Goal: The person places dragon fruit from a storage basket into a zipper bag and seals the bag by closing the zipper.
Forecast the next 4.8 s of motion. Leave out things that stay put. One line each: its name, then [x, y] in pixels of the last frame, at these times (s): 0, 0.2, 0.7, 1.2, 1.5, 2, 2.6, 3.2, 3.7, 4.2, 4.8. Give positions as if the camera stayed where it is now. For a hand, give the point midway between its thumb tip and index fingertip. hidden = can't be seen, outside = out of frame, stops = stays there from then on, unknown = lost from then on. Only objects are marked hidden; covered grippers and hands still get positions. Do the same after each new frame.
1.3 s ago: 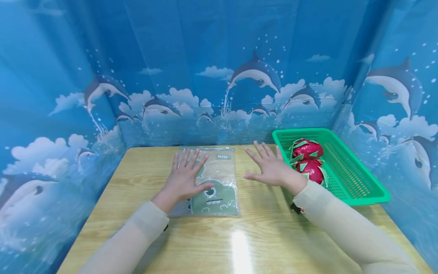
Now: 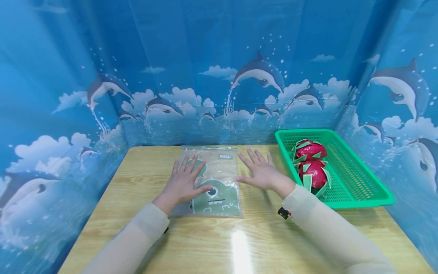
left hand: [208, 173] [207, 173] [205, 173] [203, 174] [201, 174] [200, 172] [193, 170] [187, 168] [182, 167] stops

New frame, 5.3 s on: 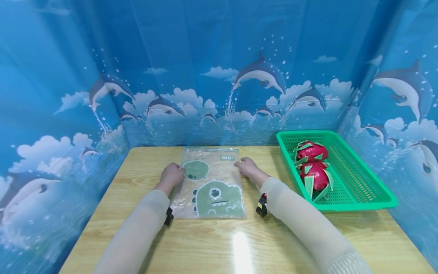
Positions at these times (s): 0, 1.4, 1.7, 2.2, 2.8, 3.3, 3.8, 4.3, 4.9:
clear zipper bag with green monster print: [210, 182] [213, 181] [215, 180] stops
left hand: [179, 168] [184, 171] [185, 170] [185, 172] [186, 170] [188, 171] [189, 171] [189, 162] [186, 156]
right hand: [238, 161] [240, 163] [242, 162] [243, 161] [244, 159] [246, 153] [244, 151] [243, 151] [241, 149]

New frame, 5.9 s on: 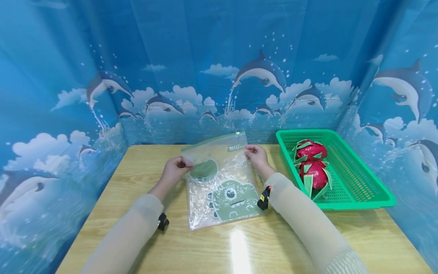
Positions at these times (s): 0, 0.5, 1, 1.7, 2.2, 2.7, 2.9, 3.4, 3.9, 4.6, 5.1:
clear zipper bag with green monster print: [220, 180] [224, 185] [225, 187] [226, 189] [227, 190] [228, 191] [228, 191] [227, 189] [227, 187] stops
left hand: [191, 167] [196, 170] [197, 171] [201, 171] [203, 172] [205, 173] [204, 174] [203, 171] [200, 169] [194, 165] [199, 151]
right hand: [244, 149] [246, 151] [249, 148] [233, 144] [233, 147] stops

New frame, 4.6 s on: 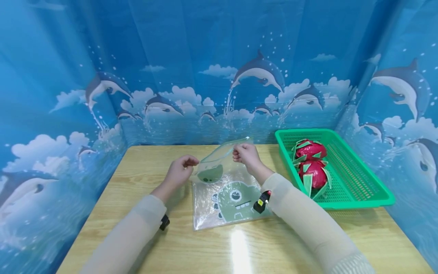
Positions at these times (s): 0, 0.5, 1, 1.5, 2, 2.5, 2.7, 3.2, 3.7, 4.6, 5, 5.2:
left hand: [194, 165] [198, 151] [209, 149] [212, 153] [212, 156] [210, 155] [209, 155] [204, 152] [200, 150] [195, 148] stops
right hand: [233, 149] [232, 149] [230, 150] [228, 151] [227, 153] [228, 153] [229, 153] [230, 153] [232, 154] [238, 153] [241, 152] [242, 152]

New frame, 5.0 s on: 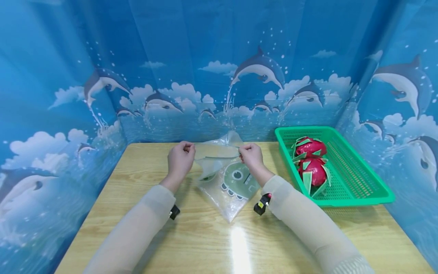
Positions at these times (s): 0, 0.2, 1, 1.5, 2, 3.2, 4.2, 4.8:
left hand: [193, 146] [192, 146] [190, 147] [192, 151] [197, 154] [201, 153] [205, 154] [206, 155]

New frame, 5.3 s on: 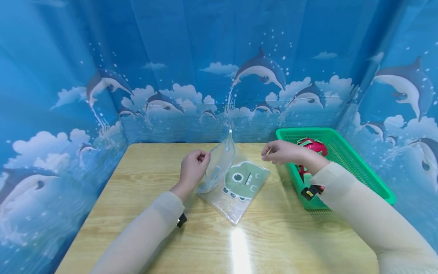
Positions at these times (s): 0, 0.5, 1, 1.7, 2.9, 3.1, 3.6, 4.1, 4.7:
red dragon fruit: [306, 174] [306, 174] [306, 174] [306, 174] [315, 176] [317, 179] stops
right hand: [262, 157] [281, 154] [297, 159] [305, 168] [306, 175] [311, 176] [315, 178] [315, 178] [315, 186]

